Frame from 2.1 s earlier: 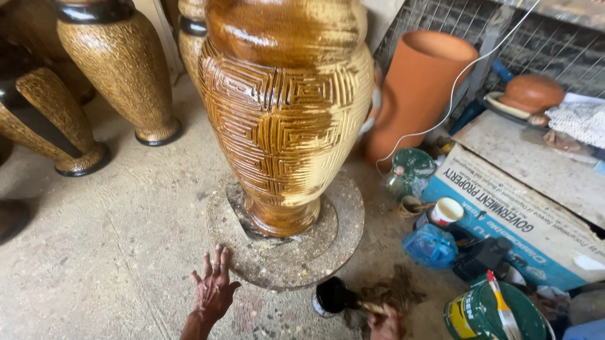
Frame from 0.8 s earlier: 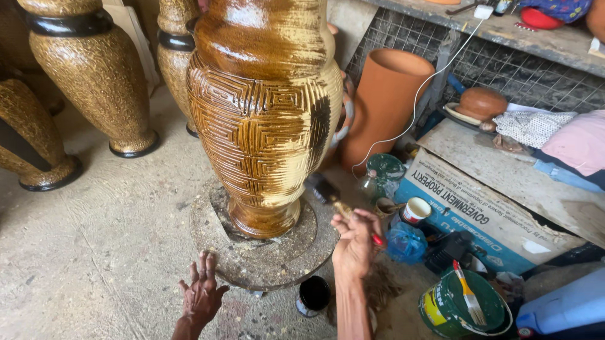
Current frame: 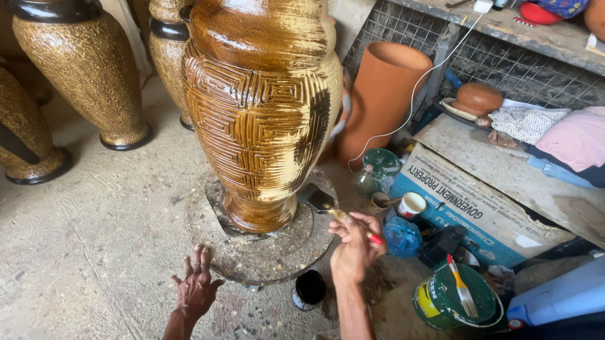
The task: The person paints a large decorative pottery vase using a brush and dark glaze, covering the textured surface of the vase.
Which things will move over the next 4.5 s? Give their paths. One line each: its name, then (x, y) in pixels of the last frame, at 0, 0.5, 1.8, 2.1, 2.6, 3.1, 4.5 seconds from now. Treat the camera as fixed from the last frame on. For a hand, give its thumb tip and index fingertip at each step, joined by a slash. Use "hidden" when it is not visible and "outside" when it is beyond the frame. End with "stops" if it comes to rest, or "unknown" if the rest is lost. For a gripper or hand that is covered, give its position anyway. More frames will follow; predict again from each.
paintbrush with black bristles and red-tipped wooden handle: (338, 215) (384, 137) (409, 105) outside outside outside (304, 97)
large brown vase with carved geometric pattern: (262, 109) (265, 113) (251, 79) stops
right hand: (351, 215)/(352, 210) (412, 146)/(412, 146) (440, 118)/(439, 112) outside outside outside (325, 112)/(318, 107)

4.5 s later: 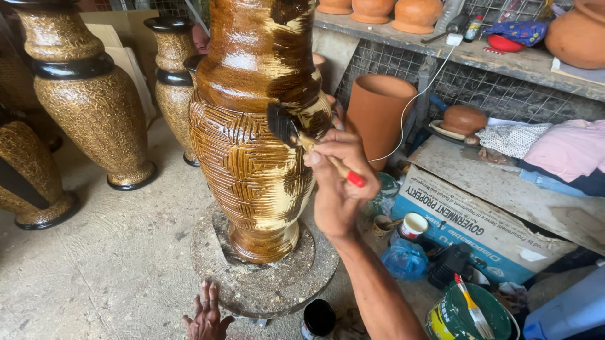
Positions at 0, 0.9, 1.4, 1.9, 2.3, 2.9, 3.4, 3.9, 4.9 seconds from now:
paintbrush with black bristles and red-tipped wooden handle: (310, 144) outside (370, 19) (364, 22) (258, 44) (290, 70) (366, 82) (375, 123) (344, 145)
right hand: (328, 156)/(323, 152) (362, 2)/outside (390, 21)/(395, 9) (386, 21)/(389, 13) (259, 74)/(253, 71) (286, 93)/(283, 96) (382, 81)/(376, 75) (389, 122)/(389, 115) (362, 144)/(361, 140)

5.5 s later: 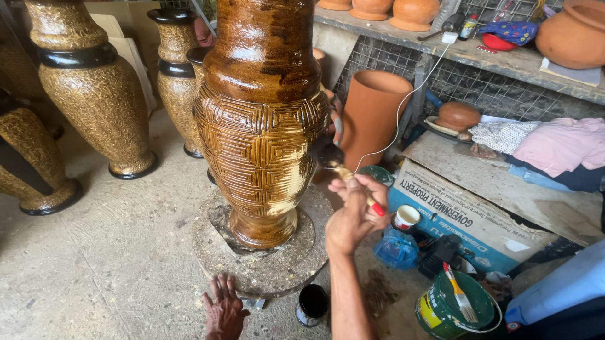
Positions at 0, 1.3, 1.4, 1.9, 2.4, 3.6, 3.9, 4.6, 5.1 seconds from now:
paintbrush with black bristles and red-tipped wooden handle: (346, 176) (330, 161) (298, 169) (307, 192) (289, 217) (313, 220) (285, 235) (326, 230) (302, 235)
right hand: (355, 183)/(358, 179) (332, 170)/(326, 171) (305, 178)/(300, 175) (318, 204)/(315, 202) (294, 233)/(292, 230) (323, 230)/(325, 228) (289, 247)/(287, 245) (339, 235)/(341, 234) (299, 248)/(301, 246)

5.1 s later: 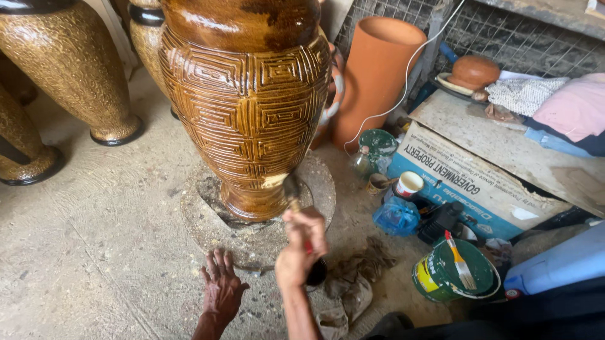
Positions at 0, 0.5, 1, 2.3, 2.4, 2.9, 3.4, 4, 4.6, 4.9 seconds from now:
paintbrush with black bristles and red-tipped wooden handle: (296, 208) (306, 202) (302, 203) (297, 218) (322, 205) (334, 202) (327, 198) (357, 163) (335, 83) (384, 32)
round speckled turntable: (258, 215) (258, 215) (258, 215) (258, 215) (263, 213) (273, 213) (268, 212) (264, 211) (268, 215) (262, 213)
large brown vase with carved geometric pattern: (246, 90) (246, 90) (246, 90) (246, 90) (246, 91) (250, 96) (241, 97) (255, 84) (267, 78) (266, 70)
left hand: (248, 285)/(225, 253) (250, 282)/(227, 251) (249, 284)/(226, 252) (245, 286)/(222, 254) (244, 285)/(221, 252) (238, 278)/(219, 245) (239, 280)/(217, 247) (238, 278)/(216, 244) stops
right hand: (293, 222)/(295, 220) (307, 218)/(313, 215) (302, 222)/(307, 214) (307, 229)/(307, 228) (332, 213)/(334, 212) (342, 213)/(345, 212) (338, 207)/(338, 207) (379, 187)/(379, 181) (361, 83)/(356, 80) (401, 18)/(394, 17)

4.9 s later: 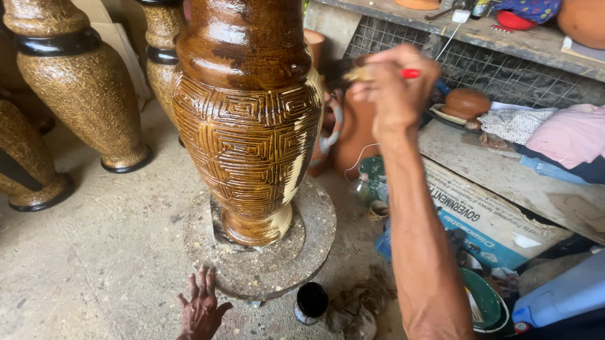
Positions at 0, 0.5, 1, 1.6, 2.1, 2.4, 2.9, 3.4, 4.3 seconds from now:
paintbrush with black bristles and red-tipped wooden handle: (359, 74) (371, 73) (375, 120) (339, 165) (345, 185) (307, 181) (336, 193) (340, 183) (299, 221)
right hand: (373, 62)/(367, 61) (385, 54)/(375, 60) (391, 117)/(390, 112) (352, 177)/(350, 171) (360, 194)/(361, 189) (328, 199)/(325, 193) (348, 197)/(350, 193) (353, 190)/(353, 186) (312, 233)/(311, 230)

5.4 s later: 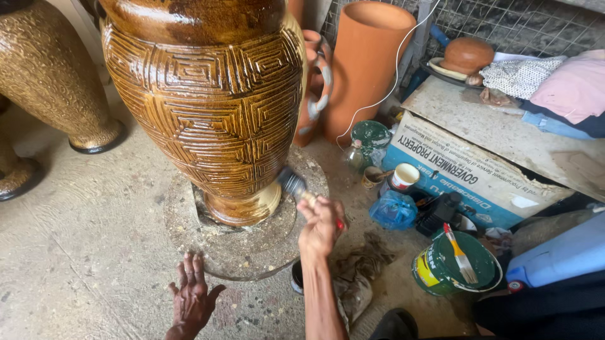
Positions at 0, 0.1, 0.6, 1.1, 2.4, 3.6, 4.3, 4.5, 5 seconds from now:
paintbrush with black bristles and red-tipped wooden handle: (308, 198) (309, 194) (298, 195) (272, 230) (269, 223) (275, 214) (265, 232) (269, 226) (264, 235)
right hand: (317, 205)/(314, 202) (320, 203)/(319, 201) (320, 216)/(322, 209) (287, 238)/(286, 235) (281, 228)/(283, 227) (288, 215)/(288, 214) (263, 233)/(260, 235) (279, 226)/(276, 227) (272, 239)/(269, 240)

